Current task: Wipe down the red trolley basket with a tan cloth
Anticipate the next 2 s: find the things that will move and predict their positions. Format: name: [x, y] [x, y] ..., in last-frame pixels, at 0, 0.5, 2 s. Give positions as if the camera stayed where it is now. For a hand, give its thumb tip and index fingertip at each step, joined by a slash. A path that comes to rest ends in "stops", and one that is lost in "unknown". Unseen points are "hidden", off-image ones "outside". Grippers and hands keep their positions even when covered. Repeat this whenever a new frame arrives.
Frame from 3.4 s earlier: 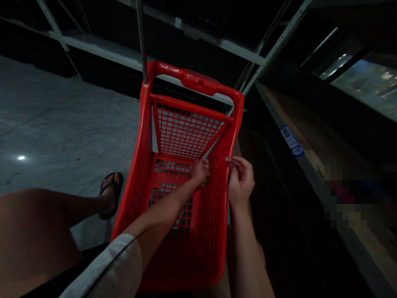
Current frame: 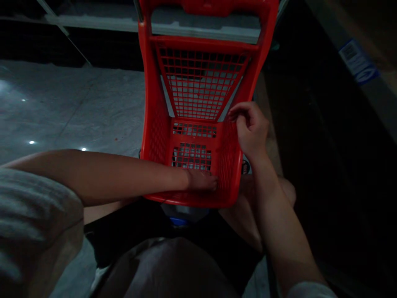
left hand: [210, 185]/[212, 186] [178, 180]/[183, 182] unknown
right hand: [237, 115]/[230, 113] [233, 114]/[227, 115] [224, 123]/[215, 124]

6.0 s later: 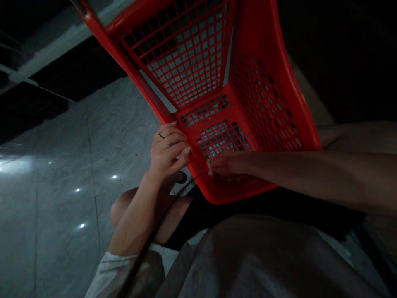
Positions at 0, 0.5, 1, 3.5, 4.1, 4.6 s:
red shopping trolley: [211, 95] [198, 83] [205, 86] [208, 88] [207, 89] [207, 92]
left hand: [188, 147]/[190, 152] [187, 148]/[192, 153] [175, 135]/[181, 138] [164, 132]/[171, 130] [173, 140]/[175, 141] [171, 140]/[176, 140]

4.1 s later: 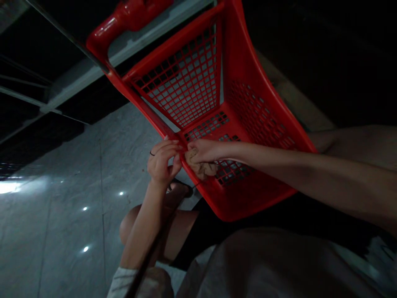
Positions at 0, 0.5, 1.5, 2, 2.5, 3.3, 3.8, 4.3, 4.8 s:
red shopping trolley: [205, 112] [205, 114] [206, 112] [207, 111] [204, 113] [205, 113] [204, 118] [210, 121] [210, 121]
tan cloth: [201, 166] [208, 171] [192, 151] [178, 137] [198, 163] [189, 151] [184, 145] [113, 85] [179, 146]
left hand: [178, 156]/[180, 156] [177, 155]/[181, 155] [176, 156]/[180, 155] [167, 149]/[170, 146] [163, 141]/[164, 141] [154, 135]/[158, 134] [151, 135]/[157, 135] [141, 130]/[148, 131] [140, 132]/[149, 132]
right hand: [195, 163]/[193, 159] [194, 165]/[195, 162] [192, 159]/[187, 152] [180, 152]/[175, 139] [194, 161]/[190, 160] unknown

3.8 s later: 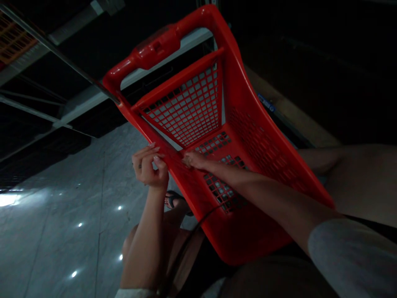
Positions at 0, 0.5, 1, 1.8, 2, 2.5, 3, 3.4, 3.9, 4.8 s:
red shopping trolley: [208, 141] [213, 144] [213, 145] [207, 149] [206, 144] [204, 138] [199, 134] [199, 133] [204, 131] [211, 140]
tan cloth: [187, 163] [125, 112] [183, 163] [154, 130] [170, 168] [162, 187] [184, 225] [180, 208] [186, 226] [235, 254]
left hand: [156, 158]/[162, 157] [147, 153]/[153, 154] [147, 155]/[155, 155] [152, 152]/[156, 150] [148, 164]/[152, 159] [157, 162]/[169, 163] [161, 152]/[170, 154] [165, 160]/[177, 159] [186, 176]/[191, 176] [224, 210]/[222, 207]
right hand: [184, 162]/[184, 162] [135, 122]/[122, 109] [182, 164]/[180, 164] [160, 139]/[149, 133] [180, 175]/[165, 169] [169, 188]/[157, 192] [188, 225]/[178, 228] [185, 210]/[173, 213] [193, 226]/[182, 226] [239, 263]/[225, 259]

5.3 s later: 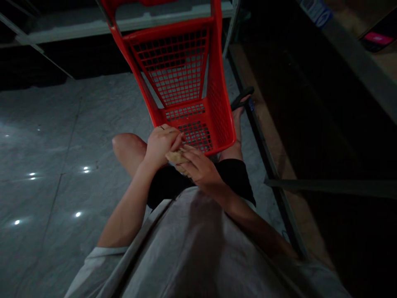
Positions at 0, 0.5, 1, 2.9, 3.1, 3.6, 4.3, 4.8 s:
red shopping trolley: [180, 83] [176, 82] [164, 80] [159, 72] [160, 72] [163, 70] [167, 71] [169, 69]
tan cloth: [179, 161] [233, 138] hidden hidden [212, 120] [216, 115] [222, 99] [228, 90]
left hand: [183, 134]/[183, 140] [183, 126]/[183, 133] [190, 121]/[185, 130] [203, 118]/[198, 122] [203, 119]/[197, 122] [202, 119]/[198, 124] [203, 126]/[199, 124] [203, 125]/[199, 124]
right hand: [186, 166]/[178, 162] [222, 145]/[230, 135] unknown

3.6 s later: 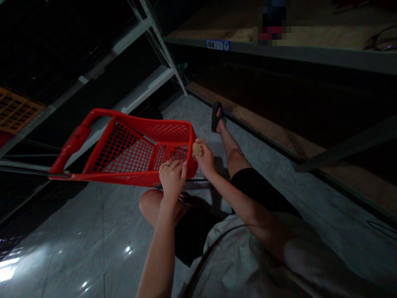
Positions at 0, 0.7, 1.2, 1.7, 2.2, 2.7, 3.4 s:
red shopping trolley: [136, 151] [140, 149] [141, 147] [139, 149] [136, 153] [137, 158] [140, 166]
tan cloth: [198, 148] [194, 135] [194, 126] [203, 160] [204, 157] [202, 154] [210, 154]
left hand: [185, 163]/[186, 166] [190, 167]/[187, 166] [189, 166]/[187, 167] [193, 155]/[190, 158] [154, 159]/[154, 159] [158, 159]/[156, 163] [173, 157]/[171, 161]
right hand: [196, 154]/[194, 148] [195, 142]/[192, 134] [194, 133]/[191, 125] [199, 148]/[201, 146] [199, 163]/[198, 157] [201, 158]/[198, 153] [205, 159]/[205, 155]

